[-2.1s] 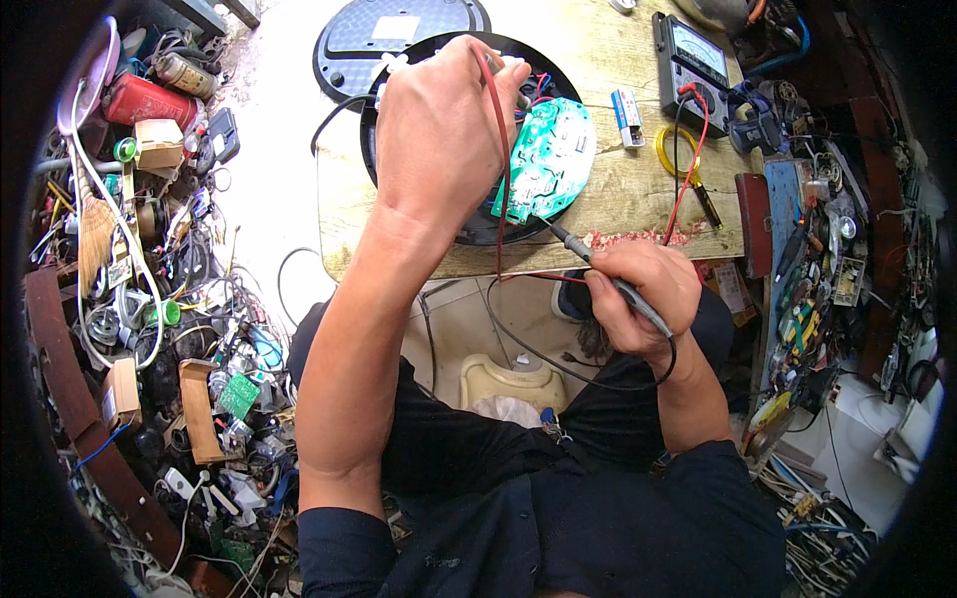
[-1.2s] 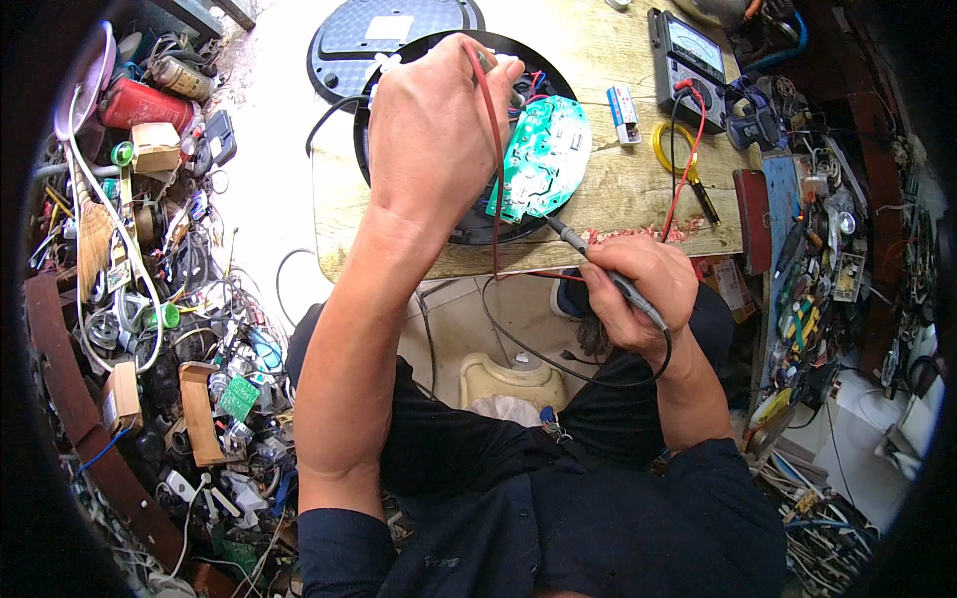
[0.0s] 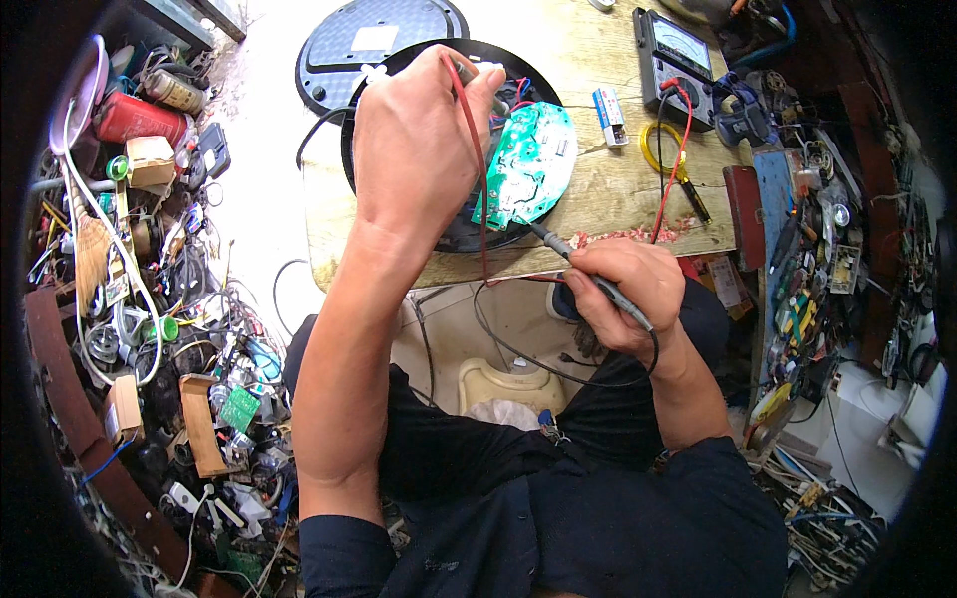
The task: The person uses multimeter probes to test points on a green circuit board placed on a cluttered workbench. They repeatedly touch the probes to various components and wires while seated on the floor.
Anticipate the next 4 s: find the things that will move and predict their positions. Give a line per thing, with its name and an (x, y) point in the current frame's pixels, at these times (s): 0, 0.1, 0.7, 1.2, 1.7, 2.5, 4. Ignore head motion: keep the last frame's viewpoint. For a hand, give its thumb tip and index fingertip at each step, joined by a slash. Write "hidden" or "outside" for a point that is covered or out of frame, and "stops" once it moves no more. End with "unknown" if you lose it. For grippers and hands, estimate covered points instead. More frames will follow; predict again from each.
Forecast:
gray multimeter probe with black lead: (589, 271) (590, 271) (664, 223) (666, 223) (658, 233) (665, 210) (628, 133)
left hand: (498, 72)/(468, 92) (496, 72)/(467, 90) (496, 72)/(467, 89) (488, 73)/(463, 87) (495, 72)/(469, 87) (491, 70)/(466, 87) (477, 69)/(461, 86)
right hand: (570, 275)/(578, 260) (569, 275)/(578, 260) (643, 229)/(649, 206) (653, 212)/(650, 205) (639, 225)/(643, 216) (642, 200)/(645, 190) (614, 136)/(620, 123)

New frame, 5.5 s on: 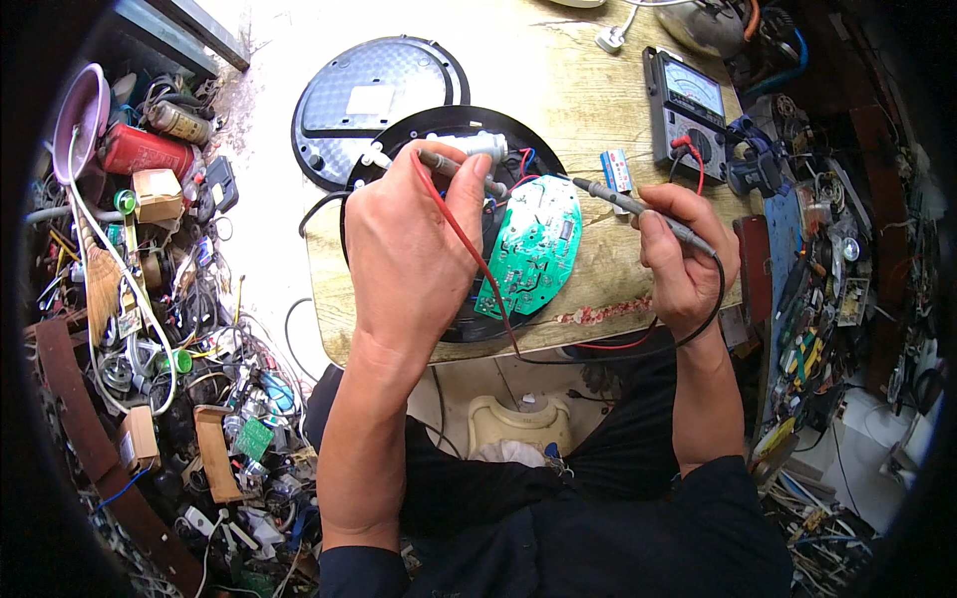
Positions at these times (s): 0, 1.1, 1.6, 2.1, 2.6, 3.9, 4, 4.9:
gray multimeter probe with black lead: (644, 211) (657, 219) (654, 220) (652, 220) (646, 221) (639, 226) stops
right hand: (642, 217)/(644, 198) (650, 212)/(654, 208) (643, 213)/(649, 208) (642, 219)/(649, 212) (635, 222)/(643, 211) (633, 229)/(637, 215) stops

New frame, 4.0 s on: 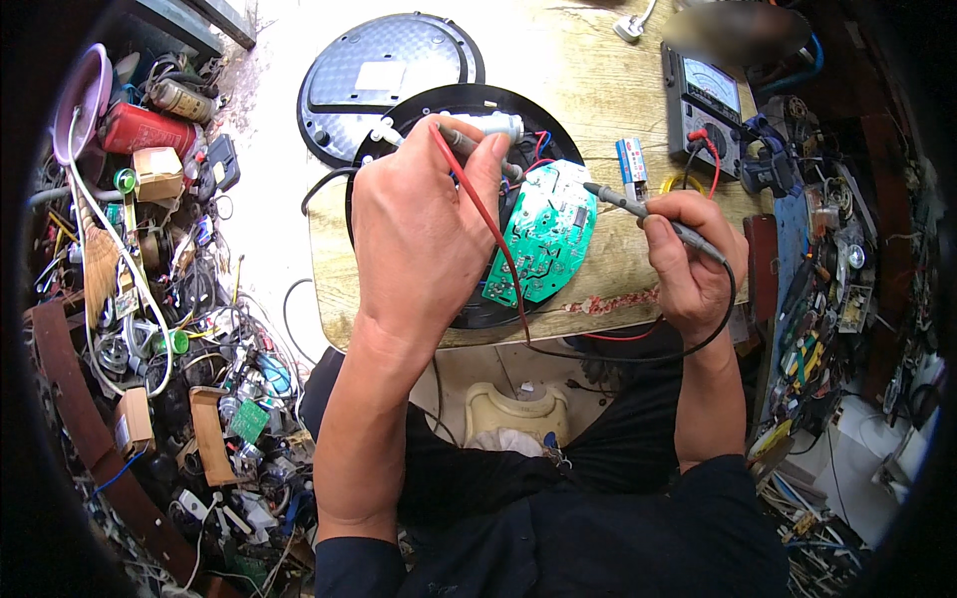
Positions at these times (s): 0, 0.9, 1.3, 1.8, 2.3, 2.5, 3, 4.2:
gray multimeter probe with black lead: (655, 218) (656, 221) (656, 220) (656, 221) (654, 225) (655, 225) (652, 225) (618, 217)
right hand: (649, 219)/(654, 206) (649, 223)/(654, 209) (648, 223)/(655, 209) (650, 222)/(655, 211) (649, 226)/(654, 215) (648, 226)/(653, 215) (645, 225)/(651, 214) (606, 225)/(611, 208)

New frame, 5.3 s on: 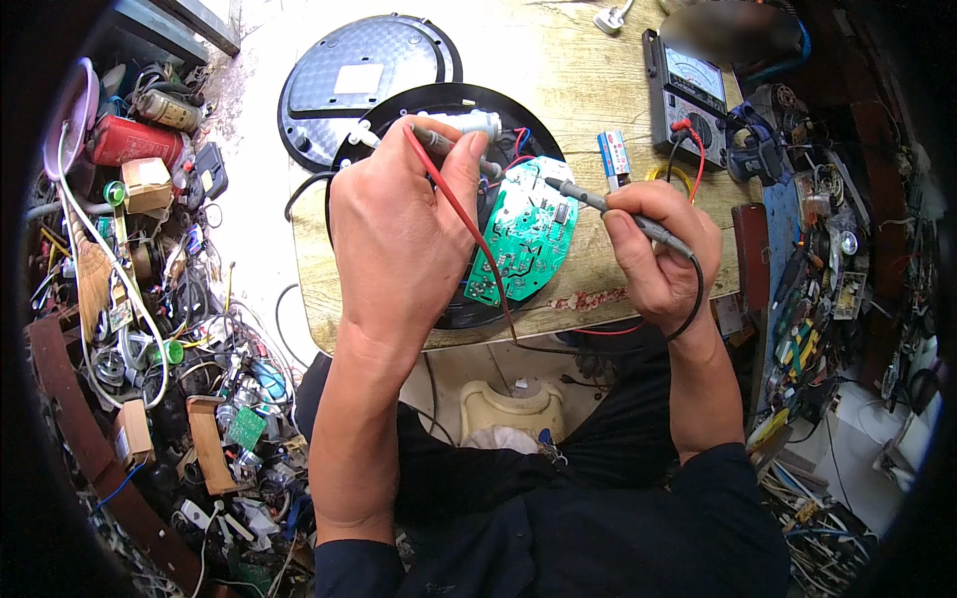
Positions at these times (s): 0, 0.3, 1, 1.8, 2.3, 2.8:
gray multimeter probe with black lead: (619, 212) (629, 207) (617, 203) (613, 204) (633, 207) (647, 211)
right hand: (608, 214)/(615, 202) (620, 207)/(626, 198) (606, 208)/(613, 193) (600, 210)/(607, 196) (622, 208)/(631, 196) (634, 212)/(644, 189)

